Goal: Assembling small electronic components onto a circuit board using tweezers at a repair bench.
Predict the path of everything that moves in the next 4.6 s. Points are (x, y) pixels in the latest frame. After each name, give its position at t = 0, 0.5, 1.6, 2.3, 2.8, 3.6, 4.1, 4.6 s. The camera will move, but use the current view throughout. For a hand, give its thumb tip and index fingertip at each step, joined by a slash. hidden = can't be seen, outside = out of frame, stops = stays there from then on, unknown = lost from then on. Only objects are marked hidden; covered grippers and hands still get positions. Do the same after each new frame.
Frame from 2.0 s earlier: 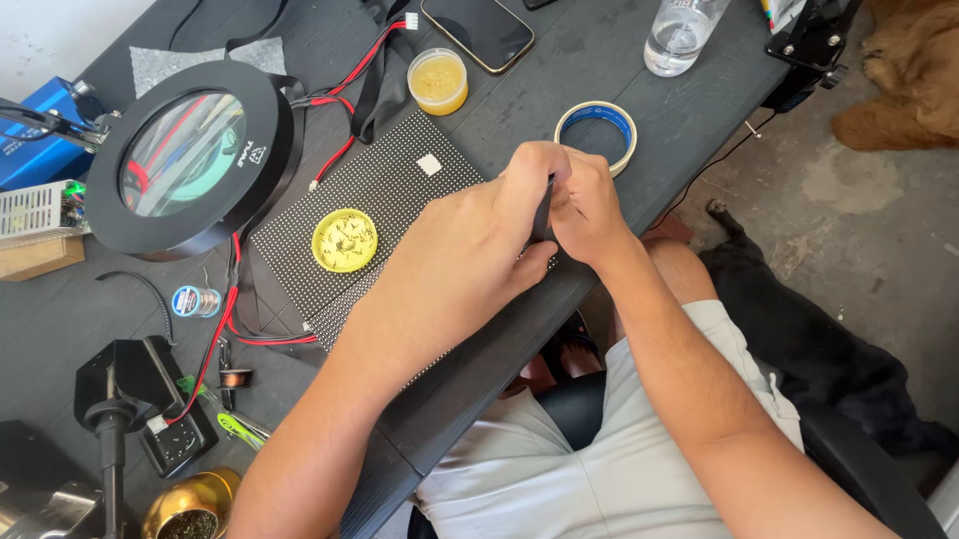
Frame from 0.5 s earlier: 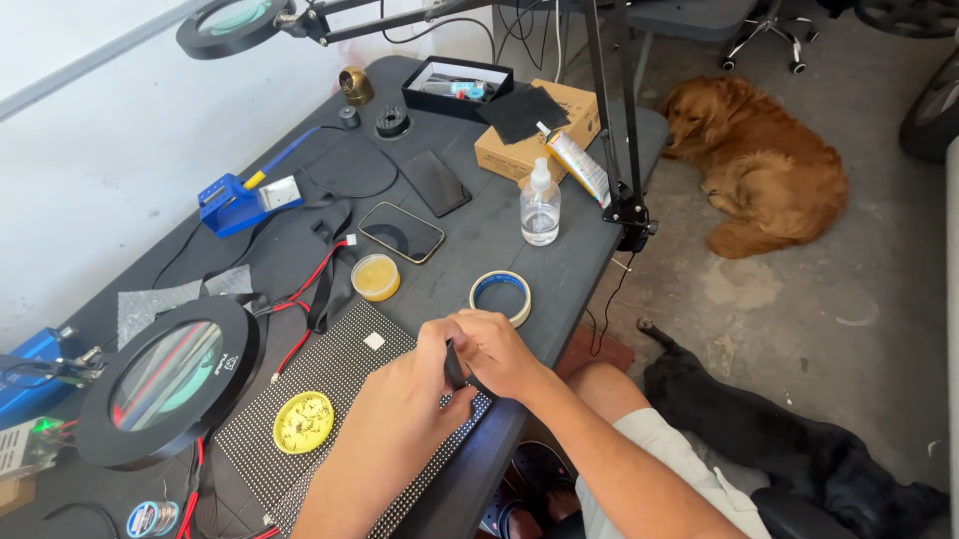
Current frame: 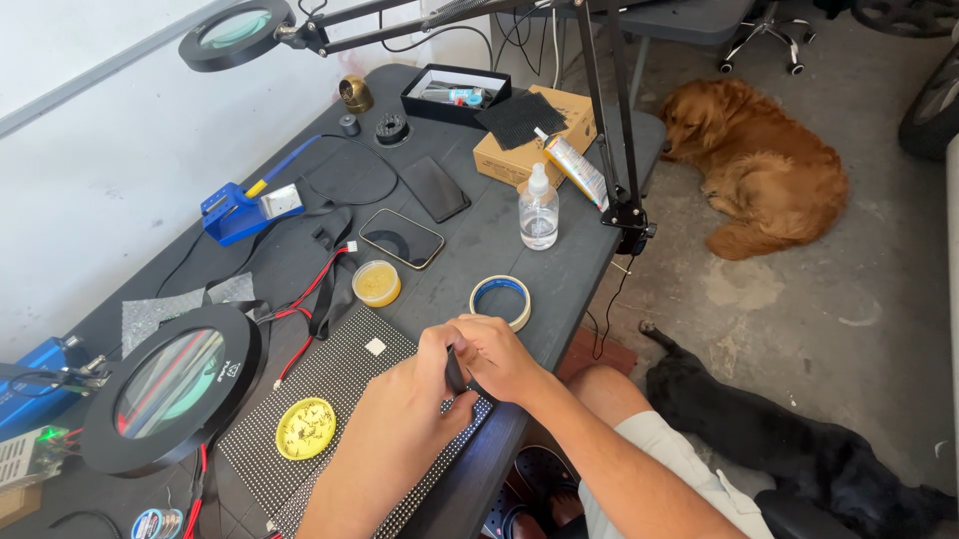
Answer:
right hand: (465, 349)/(467, 367) (465, 349)/(469, 365) (464, 346)/(464, 366) (464, 347)/(462, 367) (464, 347)/(462, 367) (461, 346)/(445, 359) stops

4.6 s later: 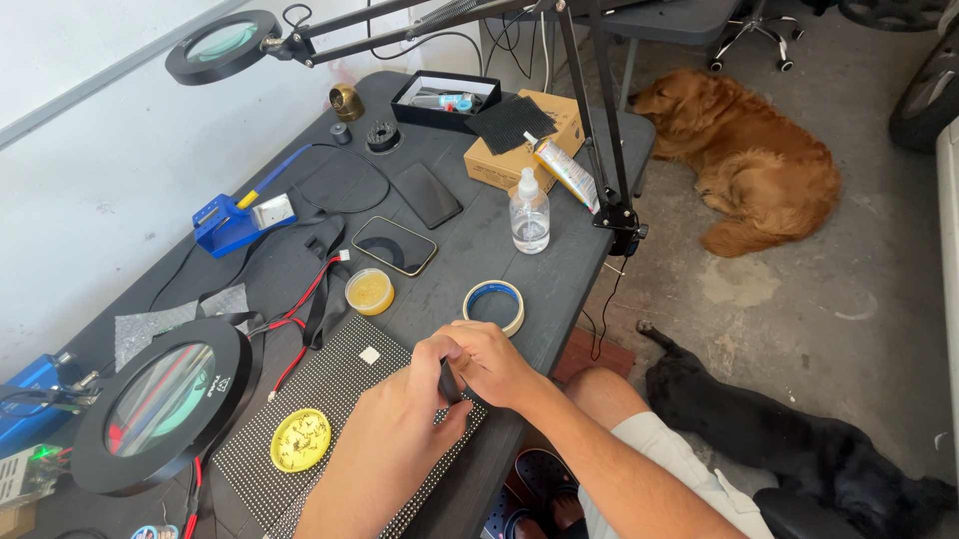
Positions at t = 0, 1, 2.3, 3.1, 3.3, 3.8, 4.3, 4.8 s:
black pen-style electric screwdriver: (448, 383) (448, 383) (449, 385) (451, 385) (449, 384) (449, 383) (443, 383) (391, 363)
left hand: (461, 412)/(451, 365) (461, 412)/(451, 364) (460, 415)/(451, 366) (461, 415)/(451, 368) (461, 415)/(453, 367) (459, 415)/(454, 366) (454, 412)/(451, 366) (420, 383)/(389, 342)
right hand: (452, 354)/(432, 364) (452, 354)/(432, 362) (452, 357)/(430, 360) (454, 359)/(429, 361) (452, 358)/(430, 361) (450, 357)/(429, 362) (450, 356)/(458, 377) (419, 411)/(420, 378)

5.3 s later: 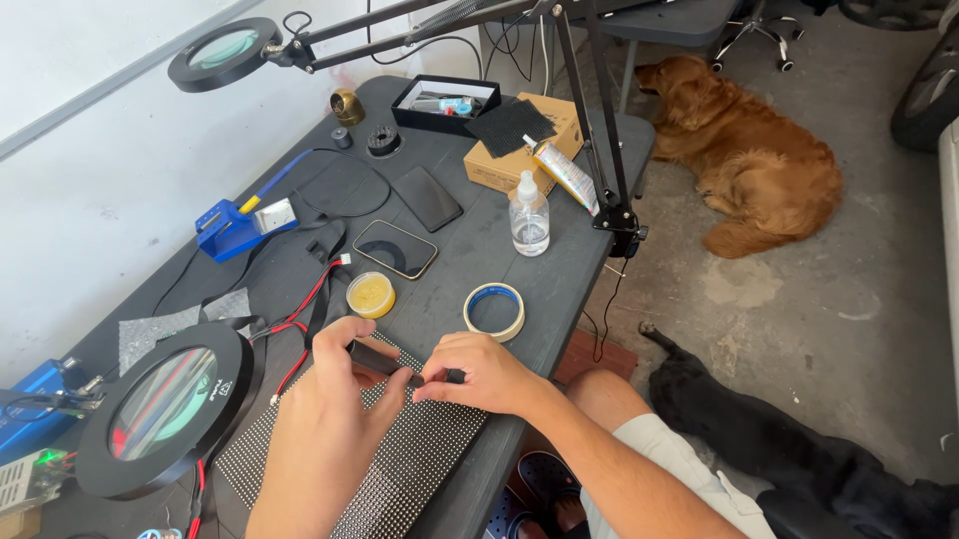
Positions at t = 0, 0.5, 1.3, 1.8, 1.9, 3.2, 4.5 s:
black pen-style electric screwdriver: (379, 361) (392, 359) (390, 352) (391, 348) (391, 345) (387, 326) (358, 333)
left hand: (404, 384)/(369, 339) (415, 381)/(385, 337) (419, 373)/(382, 328) (418, 366)/(384, 314) (419, 365)/(380, 302) (420, 346)/(352, 295) (388, 358)/(339, 286)
right hand: (416, 399)/(429, 389) (417, 388)/(428, 382) (417, 382)/(433, 374) (418, 380)/(432, 373) (416, 381)/(432, 372) (419, 374)/(436, 370) (411, 374)/(418, 377)

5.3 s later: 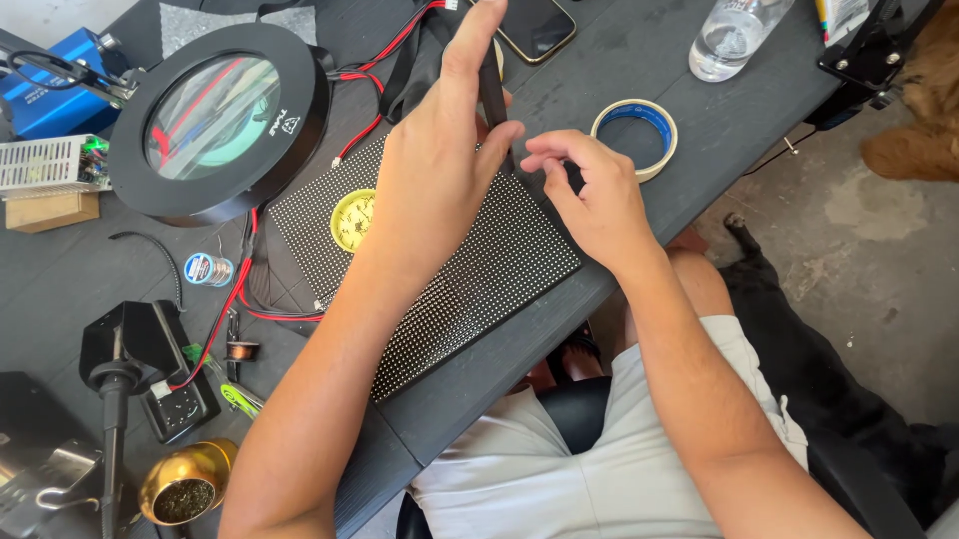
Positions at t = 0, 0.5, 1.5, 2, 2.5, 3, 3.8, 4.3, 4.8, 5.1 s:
black pen-style electric screwdriver: (491, 93) (486, 89) (486, 89) (490, 87) (500, 91) (519, 101) (509, 88) stops
left hand: (505, 135)/(492, 11) (503, 133)/(485, 10) (505, 130)/(488, 5) (508, 128)/(492, 5) (518, 131)/outside (527, 136)/(515, 15) (522, 129)/(490, 1) stops
right hand: (551, 164)/(532, 147) (546, 171)/(525, 152) (542, 173)/(523, 154) (543, 176)/(524, 154) (540, 175)/(518, 146) (546, 180)/(530, 149) (541, 185)/(531, 157) stops

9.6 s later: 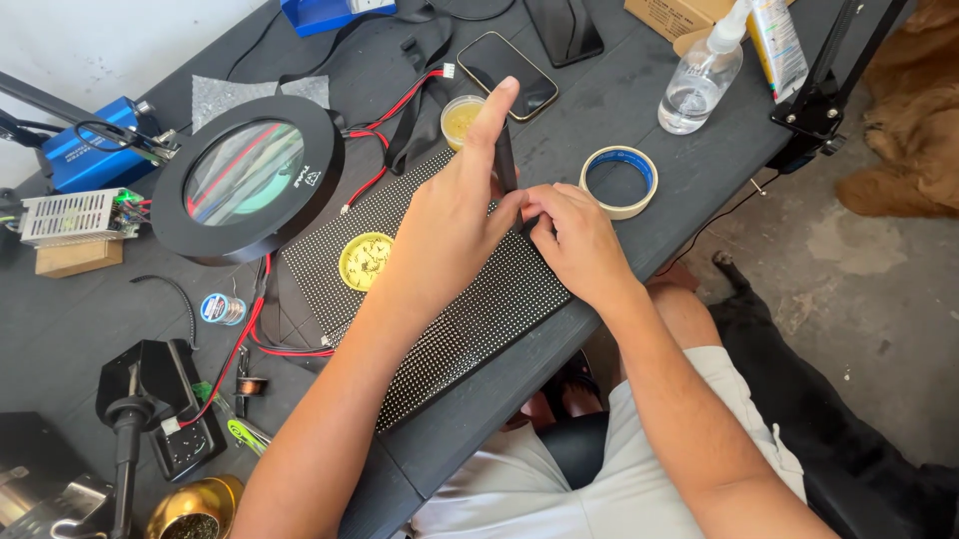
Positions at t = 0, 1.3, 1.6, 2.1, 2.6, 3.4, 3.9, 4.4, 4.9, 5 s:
black pen-style electric screwdriver: (503, 159) (523, 169) (522, 169) (523, 170) (523, 168) (524, 169) (524, 170) (525, 169) (520, 165) (516, 160)
left hand: (520, 201)/(509, 87) (541, 206)/(533, 117) (541, 206)/(529, 114) (538, 206)/(529, 113) (536, 206)/(531, 112) (538, 210)/(533, 118) (539, 208)/(531, 115) (543, 207)/(531, 110) (537, 205)/(520, 98) (533, 200)/(514, 92)
right hand: (547, 220)/(523, 209) (549, 224)/(538, 213) (548, 231)/(539, 221) (531, 241)/(539, 226) (531, 242)/(538, 228) (535, 244)/(543, 231) (536, 239)/(545, 232) (536, 239)/(545, 233) (539, 239)/(536, 225) (539, 241)/(533, 226)

